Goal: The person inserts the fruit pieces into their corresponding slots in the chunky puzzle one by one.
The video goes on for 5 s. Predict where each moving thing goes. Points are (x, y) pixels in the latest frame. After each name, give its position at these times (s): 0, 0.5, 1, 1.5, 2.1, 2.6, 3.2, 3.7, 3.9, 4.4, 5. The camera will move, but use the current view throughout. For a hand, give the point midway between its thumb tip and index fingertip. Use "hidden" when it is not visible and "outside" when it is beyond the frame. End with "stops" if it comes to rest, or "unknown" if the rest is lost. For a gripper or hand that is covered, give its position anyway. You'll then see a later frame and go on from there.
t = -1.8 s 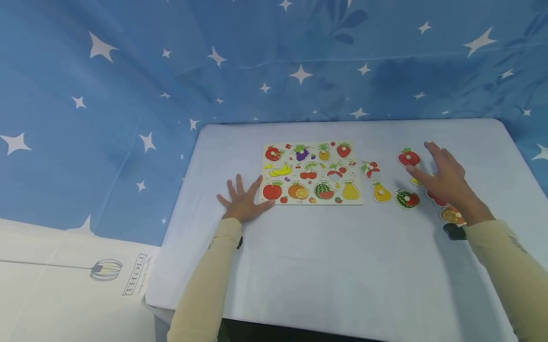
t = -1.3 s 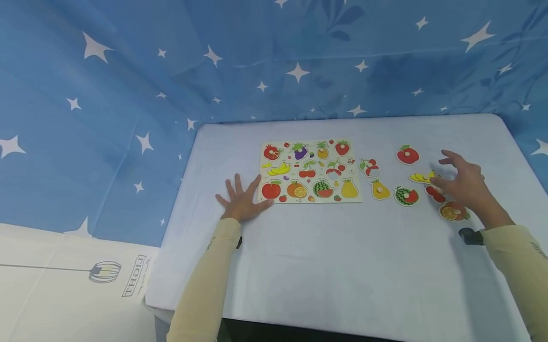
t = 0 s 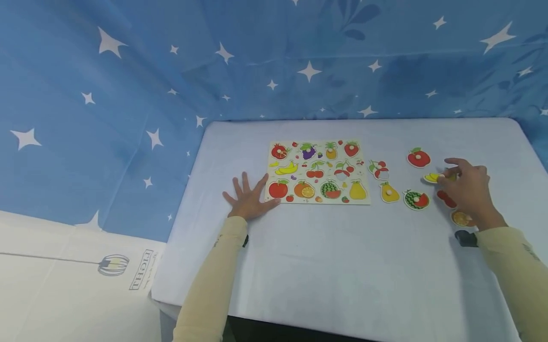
yellow banana puzzle piece: (435, 178) (420, 171) (399, 168) (380, 168) (354, 163) (328, 163) (300, 162) (287, 169) (282, 170) stops
right hand: (451, 170) (435, 163) (412, 162) (392, 161) (365, 154) (338, 152) (312, 156) (300, 164) (295, 165) (291, 169) (289, 164)

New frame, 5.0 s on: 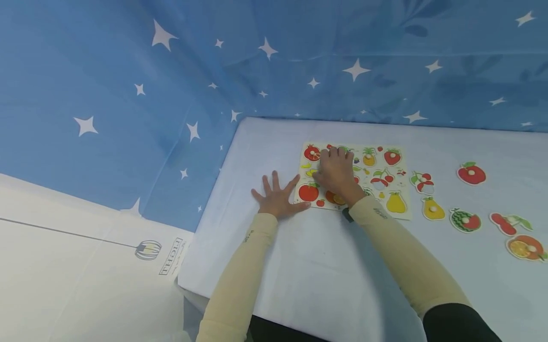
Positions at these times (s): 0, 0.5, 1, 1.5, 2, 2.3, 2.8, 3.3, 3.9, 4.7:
right hand: (323, 167) (328, 155) (354, 154) (391, 159) (430, 171) (463, 187) (523, 209) (530, 219) (528, 218) (526, 205)

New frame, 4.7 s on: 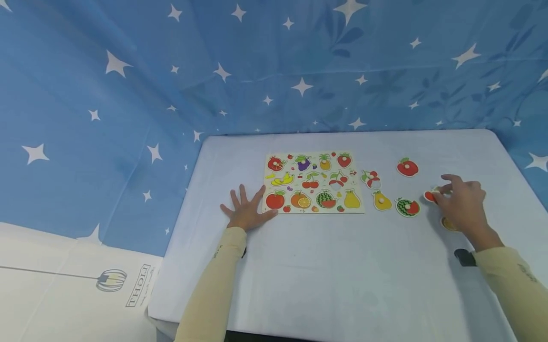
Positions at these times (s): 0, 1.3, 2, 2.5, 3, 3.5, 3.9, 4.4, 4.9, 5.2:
red cherries puzzle piece: (434, 196) (374, 173) (334, 175) (316, 179) (309, 181) stops
right hand: (446, 187) (382, 166) (341, 169) (323, 175) (315, 176) (313, 179) (313, 181) (314, 182) (312, 179) (314, 163)

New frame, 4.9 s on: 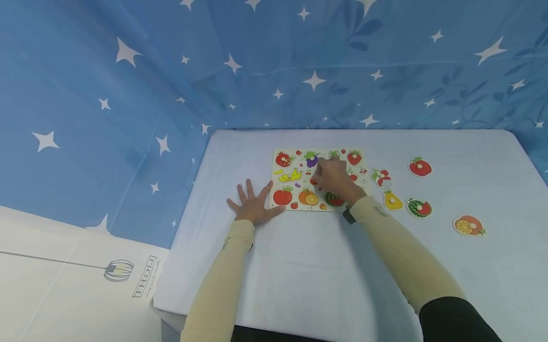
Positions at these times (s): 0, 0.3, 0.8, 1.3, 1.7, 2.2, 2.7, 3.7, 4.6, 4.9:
red and white lychee puzzle piece: (381, 178) (381, 178) (381, 178) (381, 178) (381, 178) (382, 177) (381, 177) (381, 177) (371, 174) (360, 176)
right hand: (321, 176) (324, 160) (358, 161) (382, 164) (388, 166) (387, 171) (386, 172) (386, 170) (379, 164) (368, 165)

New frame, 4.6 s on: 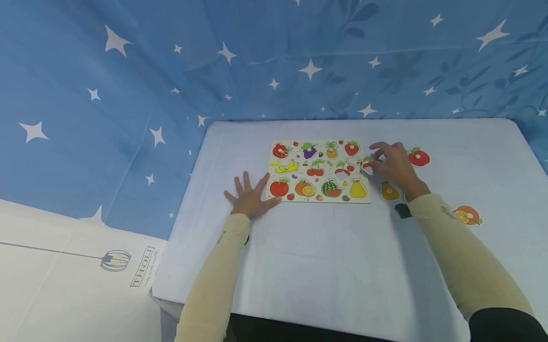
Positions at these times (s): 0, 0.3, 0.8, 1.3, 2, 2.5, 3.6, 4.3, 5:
red and white lychee puzzle piece: (367, 165) (357, 168) (344, 169) stops
right hand: (376, 155) (365, 157) (350, 160) (347, 161) (346, 162) (344, 153) (392, 152) (421, 154) (424, 155)

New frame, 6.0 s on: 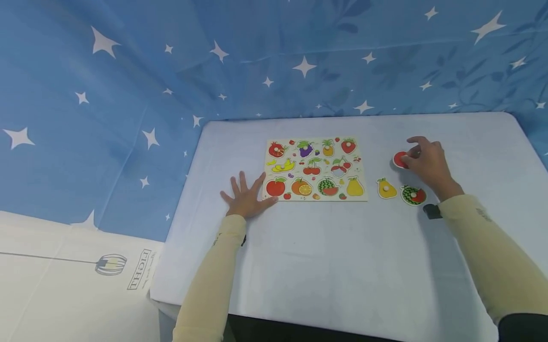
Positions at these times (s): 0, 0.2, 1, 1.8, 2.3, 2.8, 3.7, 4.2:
red apple puzzle piece: (403, 160) (396, 160) (350, 163) (303, 174) (280, 181) (274, 186) stops
right hand: (411, 150) (403, 150) (355, 153) (305, 165) (282, 174) (275, 179) (280, 172) (294, 169)

